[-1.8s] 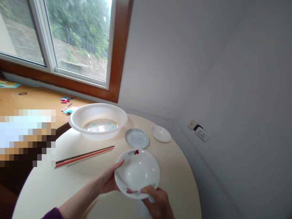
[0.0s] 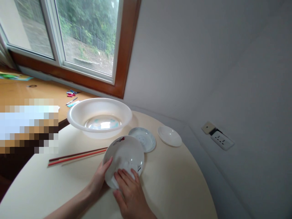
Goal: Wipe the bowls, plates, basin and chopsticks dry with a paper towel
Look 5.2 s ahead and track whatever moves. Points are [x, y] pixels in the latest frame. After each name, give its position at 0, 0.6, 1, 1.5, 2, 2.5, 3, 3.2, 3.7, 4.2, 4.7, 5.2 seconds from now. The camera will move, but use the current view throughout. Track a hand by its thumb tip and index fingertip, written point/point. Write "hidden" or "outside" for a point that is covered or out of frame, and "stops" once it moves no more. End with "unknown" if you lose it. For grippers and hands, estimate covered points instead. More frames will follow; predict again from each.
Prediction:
white bowl with red flower pattern: [125, 161] [122, 160] [122, 164] [124, 161] [119, 168] [122, 162] [116, 189] [120, 193] [117, 205] [115, 207] [110, 208] [108, 218]
white paper towel: [124, 175] [136, 167] [137, 166] [137, 166] [135, 170] [134, 173] [131, 193] [133, 202] outside [109, 204] [134, 194] [138, 197]
left hand: [116, 158]/[119, 154] [113, 153]/[120, 152] [112, 152]/[119, 152] [114, 158]/[120, 154] [106, 154]/[113, 154] [109, 161]/[113, 150] [99, 167]/[112, 164] [99, 180]/[110, 166] [94, 190]/[110, 172] [92, 188]/[111, 177] [83, 190]/[103, 173] [85, 197]/[105, 176]
right hand: [115, 191]/[114, 174] [133, 182]/[122, 170] [136, 176]/[127, 171] [134, 178]/[126, 175] [132, 178]/[125, 176] [124, 182]/[120, 180] [118, 217]/[119, 200] outside/[120, 205] outside/[109, 215] [88, 216]/[98, 186] [126, 208]/[122, 205] [140, 199]/[140, 179]

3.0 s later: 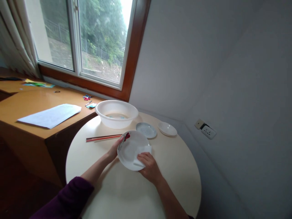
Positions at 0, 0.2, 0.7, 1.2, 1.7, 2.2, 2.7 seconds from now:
white bowl with red flower pattern: [134, 150] [136, 152] [135, 157] [134, 158] [132, 156] [132, 158] [135, 166]
white paper towel: [142, 155] [144, 159] [139, 168] [129, 160] [144, 154] [147, 156] [137, 141]
left hand: [124, 136]/[130, 138] [125, 142]/[129, 139] [123, 146]/[129, 142] [122, 146]/[130, 144] [119, 143]/[126, 141] [121, 145]/[128, 141] [125, 147]/[132, 146]
right hand: [135, 167]/[135, 158] [137, 169]/[136, 161] [130, 175]/[130, 166] [119, 163]/[121, 152] [140, 161]/[137, 161] [148, 157]/[148, 146] [139, 147]/[133, 143]

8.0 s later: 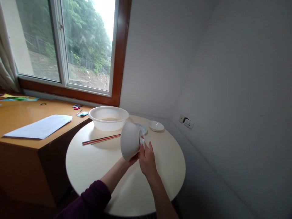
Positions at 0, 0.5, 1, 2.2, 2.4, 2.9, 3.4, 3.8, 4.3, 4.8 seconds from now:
white bowl with red flower pattern: hidden [139, 133] [141, 125] [138, 127] [138, 127] [138, 128] [138, 127] [140, 125] stops
white paper towel: [142, 142] [154, 137] [151, 143] [149, 143] [149, 144] [149, 144] [150, 144] [155, 141] [160, 138] [158, 136]
right hand: [140, 144]/[139, 137] [158, 134]/[154, 131] [152, 139]/[151, 139] [150, 139]/[148, 141] stops

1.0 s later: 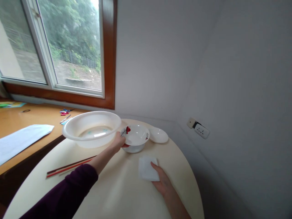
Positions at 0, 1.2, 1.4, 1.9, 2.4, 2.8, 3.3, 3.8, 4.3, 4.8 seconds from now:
white paper towel: [148, 169] [144, 172] [144, 172] [144, 173] [145, 172] [154, 162] [162, 153] [160, 150] stops
left hand: [129, 138]/[125, 133] [125, 140]/[123, 135] [124, 141]/[123, 134] [123, 141]/[122, 136] [124, 135]/[119, 133] [120, 157]/[122, 159] [122, 167]/[125, 167] [123, 156]/[122, 149] [128, 152]/[128, 151] [132, 148]/[131, 148]
right hand: [150, 161]/[148, 161] [146, 165]/[143, 165] [145, 166]/[143, 164] [144, 167]/[143, 165] [146, 166]/[145, 167] unknown

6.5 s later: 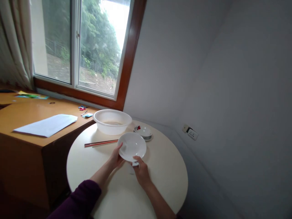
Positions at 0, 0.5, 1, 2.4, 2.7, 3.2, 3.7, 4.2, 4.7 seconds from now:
white paper towel: [134, 165] [146, 145] [130, 160] [125, 152] [128, 152] [128, 151] [160, 145] [137, 154] [142, 154]
left hand: [124, 143]/[129, 143] [123, 143]/[126, 142] [124, 144]/[129, 145] [122, 146]/[125, 145] [120, 143]/[122, 141] [123, 143]/[127, 143] [121, 143]/[124, 141] stops
right hand: [133, 163]/[132, 158] [147, 136]/[145, 140] [123, 172]/[122, 160] [123, 157]/[122, 158] [126, 156]/[128, 162] [121, 153]/[122, 159] [169, 140]/[162, 138] [138, 152]/[139, 146] [136, 153]/[136, 153]

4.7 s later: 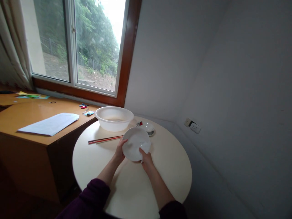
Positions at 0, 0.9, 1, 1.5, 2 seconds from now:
plain white shallow bowl: [136, 144] [139, 138] [139, 138] [144, 150] [146, 156]
white paper towel: [146, 148] [146, 145] [145, 146] [150, 137] [145, 129]
left hand: [128, 140]/[129, 136] [134, 146]/[130, 133] [134, 147]/[131, 134] [134, 153]/[136, 143] [136, 157]/[139, 148]
right hand: [139, 148]/[139, 148] [143, 142]/[141, 144] [142, 143]/[140, 144] [147, 141]/[150, 141] [143, 131]/[146, 133]

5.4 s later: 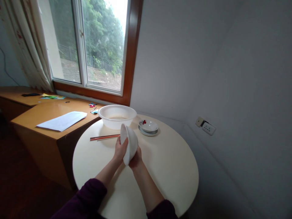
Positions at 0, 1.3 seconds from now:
right hand: [133, 140]/[125, 142] [137, 144]/[134, 153]

